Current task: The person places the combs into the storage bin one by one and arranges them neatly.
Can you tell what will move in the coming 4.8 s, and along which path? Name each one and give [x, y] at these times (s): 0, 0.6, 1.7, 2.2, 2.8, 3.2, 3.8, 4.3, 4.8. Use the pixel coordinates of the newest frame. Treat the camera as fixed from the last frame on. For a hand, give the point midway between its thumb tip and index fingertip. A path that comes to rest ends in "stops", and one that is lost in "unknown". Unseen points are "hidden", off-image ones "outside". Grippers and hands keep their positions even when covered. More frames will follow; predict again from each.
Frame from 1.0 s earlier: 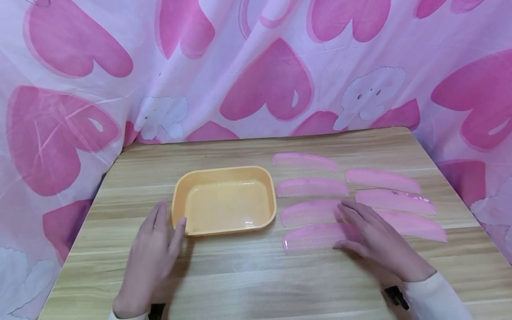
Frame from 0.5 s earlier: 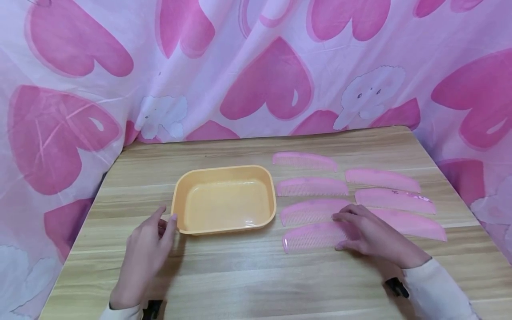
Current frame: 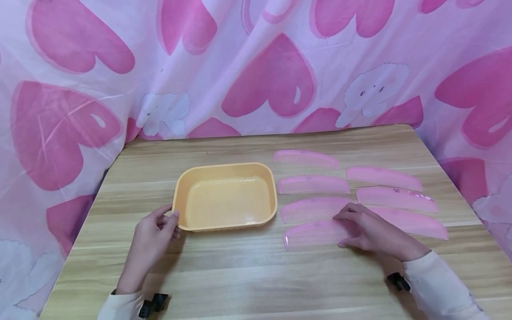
pink plastic comb: [322, 234] [319, 232] [322, 231] [324, 217] [319, 192] [296, 181] [256, 172] [233, 174] [226, 185]
right hand: [338, 235] [335, 235] [342, 237] [349, 227] [341, 199] [318, 184] [279, 175] [254, 179] [244, 187]

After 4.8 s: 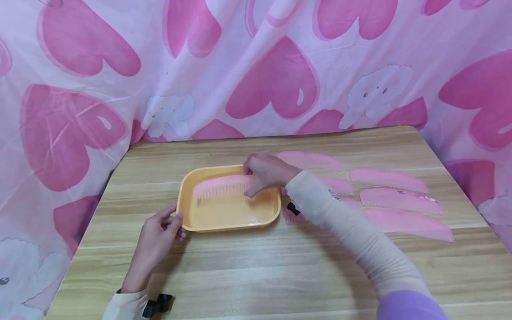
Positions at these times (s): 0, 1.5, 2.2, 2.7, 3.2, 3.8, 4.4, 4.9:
pink plastic comb: [230, 186] [229, 199] stops
right hand: [248, 188] [246, 202] [257, 187] [292, 180] [323, 191] [333, 206] [334, 210] [335, 212]

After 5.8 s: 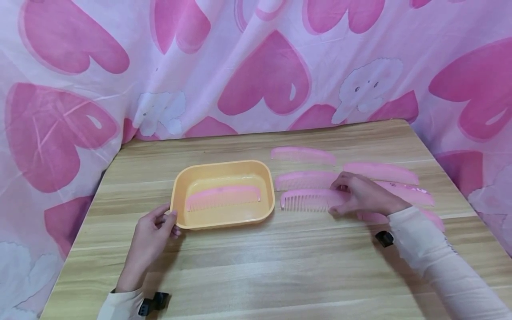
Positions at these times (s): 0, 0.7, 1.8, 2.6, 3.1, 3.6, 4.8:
pink plastic comb: [317, 199] [314, 181] [258, 176] [223, 193] [225, 203] [224, 209] [222, 199]
right hand: [333, 203] [337, 183] [279, 177] [246, 190] [244, 201] [240, 208] [240, 200]

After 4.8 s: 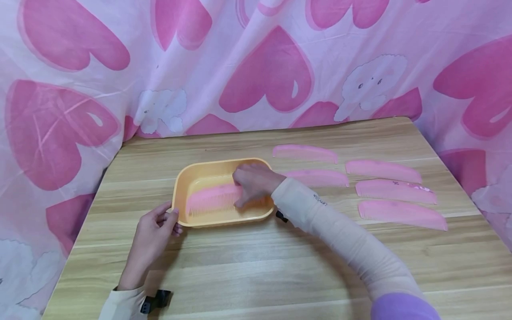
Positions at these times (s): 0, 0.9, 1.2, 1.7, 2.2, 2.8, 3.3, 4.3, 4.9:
right hand: [241, 198] [241, 195] [239, 187] [261, 170] [297, 164] [319, 169] [324, 177] [324, 182] [326, 183]

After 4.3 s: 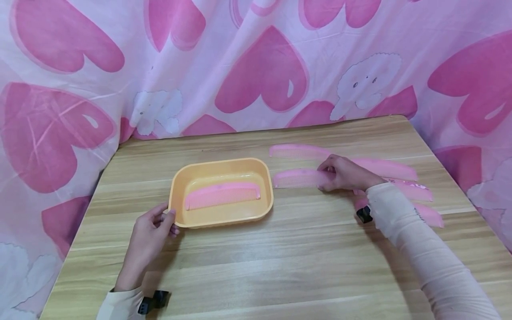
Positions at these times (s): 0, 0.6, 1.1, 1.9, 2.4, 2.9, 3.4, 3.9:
pink plastic comb: [307, 179] [308, 180] [307, 180] [302, 163] [281, 158] [248, 161] [224, 177] [219, 187]
right hand: [321, 181] [322, 183] [322, 183] [321, 168] [302, 160] [272, 164] [247, 176] [238, 186]

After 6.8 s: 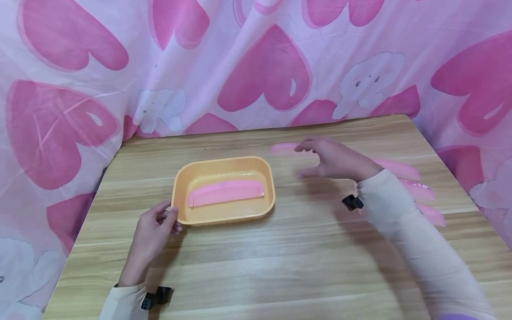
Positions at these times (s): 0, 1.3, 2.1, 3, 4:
pink plastic comb: [430, 214] [430, 214] [396, 208] [371, 206] [328, 204]
right hand: [299, 164] [387, 190] [401, 210] [372, 209] [334, 206]

